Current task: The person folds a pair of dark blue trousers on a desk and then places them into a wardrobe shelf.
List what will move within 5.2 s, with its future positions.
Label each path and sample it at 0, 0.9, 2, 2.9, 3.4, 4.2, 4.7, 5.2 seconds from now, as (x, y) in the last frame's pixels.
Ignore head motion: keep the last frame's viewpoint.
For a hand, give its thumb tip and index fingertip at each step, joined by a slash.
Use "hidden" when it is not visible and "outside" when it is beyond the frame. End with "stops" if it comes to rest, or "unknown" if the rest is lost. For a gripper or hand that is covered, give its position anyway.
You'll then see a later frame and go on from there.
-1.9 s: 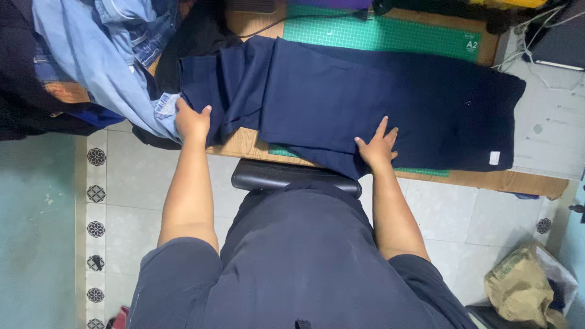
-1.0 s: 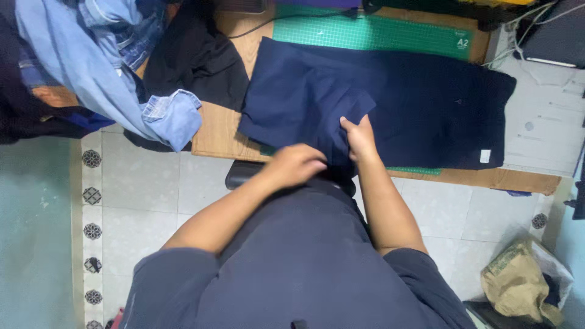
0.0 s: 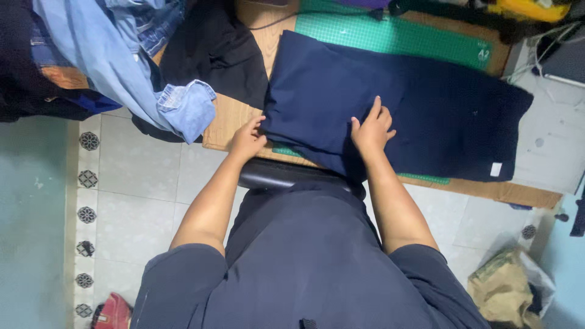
dark blue trousers: (393, 111) (372, 94) (395, 109) (398, 112) (400, 111) (395, 111) (396, 114) (379, 107)
left hand: (265, 136)/(263, 116) (262, 139)/(260, 143) (265, 123)/(267, 116) (269, 127)/(267, 120) (256, 136)/(252, 128) (265, 133)/(262, 114) (261, 121)/(252, 119) (285, 143)/(283, 136)
right hand: (352, 120)/(380, 97) (280, 28)/(286, 27) (366, 130)/(388, 127) (386, 133)/(391, 132) (394, 126)/(401, 124) (377, 128)/(401, 124) (345, 101)/(355, 86) (194, 73)/(203, 35)

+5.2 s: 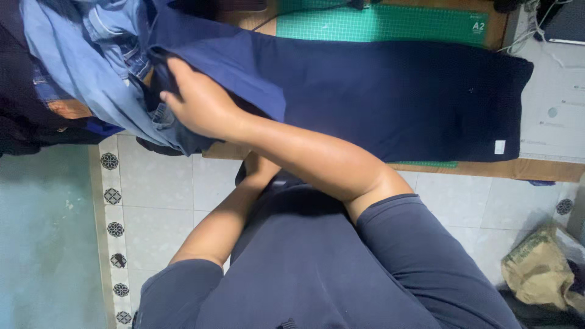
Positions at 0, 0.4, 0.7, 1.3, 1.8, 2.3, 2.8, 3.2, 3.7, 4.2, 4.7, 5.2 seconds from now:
dark blue trousers: (361, 101) (364, 100) (363, 95) (369, 99) (381, 103) (368, 103) (373, 99) (372, 101) stops
left hand: (277, 146)/(275, 139) (255, 103)/(247, 98) (267, 141)/(250, 135) (267, 148)/(250, 139) (267, 148)/(250, 139) (267, 147)/(250, 137) (258, 149)/(247, 140) (259, 151)/(247, 140) (253, 146)/(248, 144) (245, 139)/(238, 122) (252, 139)/(244, 122) (247, 142)/(245, 126)
right hand: (163, 94)/(167, 57) (210, 54)/(221, 2) (342, 97)/(367, 66) (347, 102)/(363, 99) (353, 86)/(370, 54) (340, 130)/(377, 103) (343, 134)/(353, 122) (357, 73)/(374, 67) (364, 60)/(380, 48) (343, 141)/(355, 134) (341, 142)/(351, 136) (353, 143)/(361, 140)

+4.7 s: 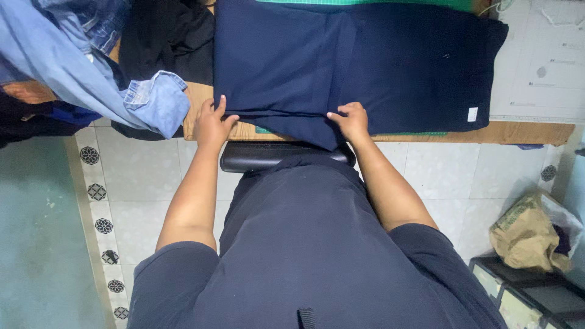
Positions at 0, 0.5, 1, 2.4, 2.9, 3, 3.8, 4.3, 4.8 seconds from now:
left hand: (235, 117)/(225, 99) (230, 120)/(227, 103) (262, 103)/(261, 79) (264, 30)/(238, 3) (252, 74)/(228, 45) (251, 74)/(227, 45) (249, 115)/(241, 84) (228, 117)/(220, 98) (227, 67)/(217, 70)
right hand: (328, 115)/(339, 108) (341, 115)/(350, 112) (348, 49)/(363, 43) (323, 31)/(342, 4) (320, 73)/(335, 44) (325, 69)/(342, 40) (305, 119)/(303, 95) (314, 150)/(324, 109) (322, 141)/(328, 118)

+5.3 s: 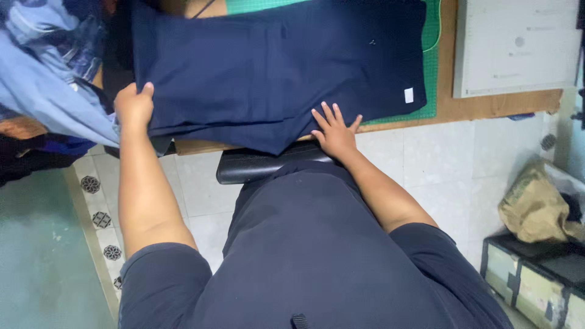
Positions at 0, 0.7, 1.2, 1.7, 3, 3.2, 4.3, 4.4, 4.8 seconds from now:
dark blue trousers: (283, 71) (333, 62) (337, 66) (339, 64) (339, 65) (337, 60) (357, 54) (330, 58) (288, 74)
left hand: (151, 83)/(147, 88) (354, 98)/(356, 84) (283, 125)/(276, 111) (289, 141)/(280, 115) (313, 118)/(310, 95) (318, 115)/(315, 90) (275, 80)/(289, 64) (253, 76)/(249, 67) (191, 108)/(167, 93)
right hand: (313, 133)/(315, 112) (358, 79)/(336, 83) (341, 96)/(352, 71) (360, 110)/(357, 99) (344, 77)/(366, 54) (356, 63)/(364, 54) (318, 77)/(311, 72) (260, 110)/(255, 104) (275, 94)/(284, 78)

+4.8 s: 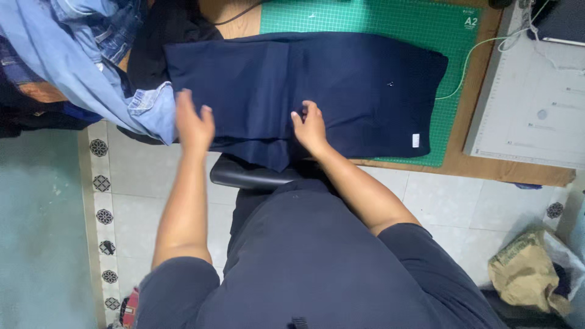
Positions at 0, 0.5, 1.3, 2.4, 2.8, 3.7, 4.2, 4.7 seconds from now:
dark blue trousers: (306, 96) (304, 97) (327, 98) (312, 95) (312, 95) (305, 91) (311, 90) (311, 90)
left hand: (206, 109)/(186, 90) (237, 133)/(225, 115) (228, 106)/(217, 101) (265, 125)/(259, 103) (267, 114)/(262, 89) (266, 112)/(261, 86) (268, 111)/(262, 86) (284, 107)/(287, 84)
right hand: (289, 113)/(301, 100) (292, 108)/(298, 108) (336, 120)/(344, 115) (357, 125)/(389, 102) (306, 76)/(306, 57) (288, 27)/(278, 21) (315, 80)/(323, 55) (286, 107)/(291, 83)

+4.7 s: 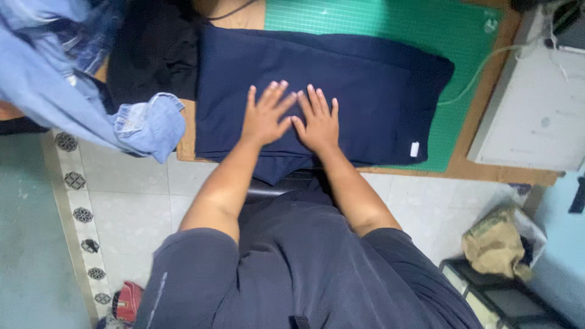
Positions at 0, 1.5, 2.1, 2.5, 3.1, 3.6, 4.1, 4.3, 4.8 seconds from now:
dark blue trousers: (320, 99) (334, 124) (335, 128) (330, 127) (319, 113) stops
left hand: (290, 120)/(293, 95) (304, 140)/(313, 141) (311, 148)/(305, 153) (247, 144)/(237, 141) (212, 134)/(217, 132) (208, 137)/(206, 131) (215, 140)/(208, 138) (214, 140)/(209, 137) (215, 137)/(209, 145)
right hand: (292, 120)/(297, 94) (334, 169)/(335, 164) (332, 172)/(333, 166) (388, 153)/(411, 141) (320, 157)/(315, 149) (326, 152)/(319, 148) stops

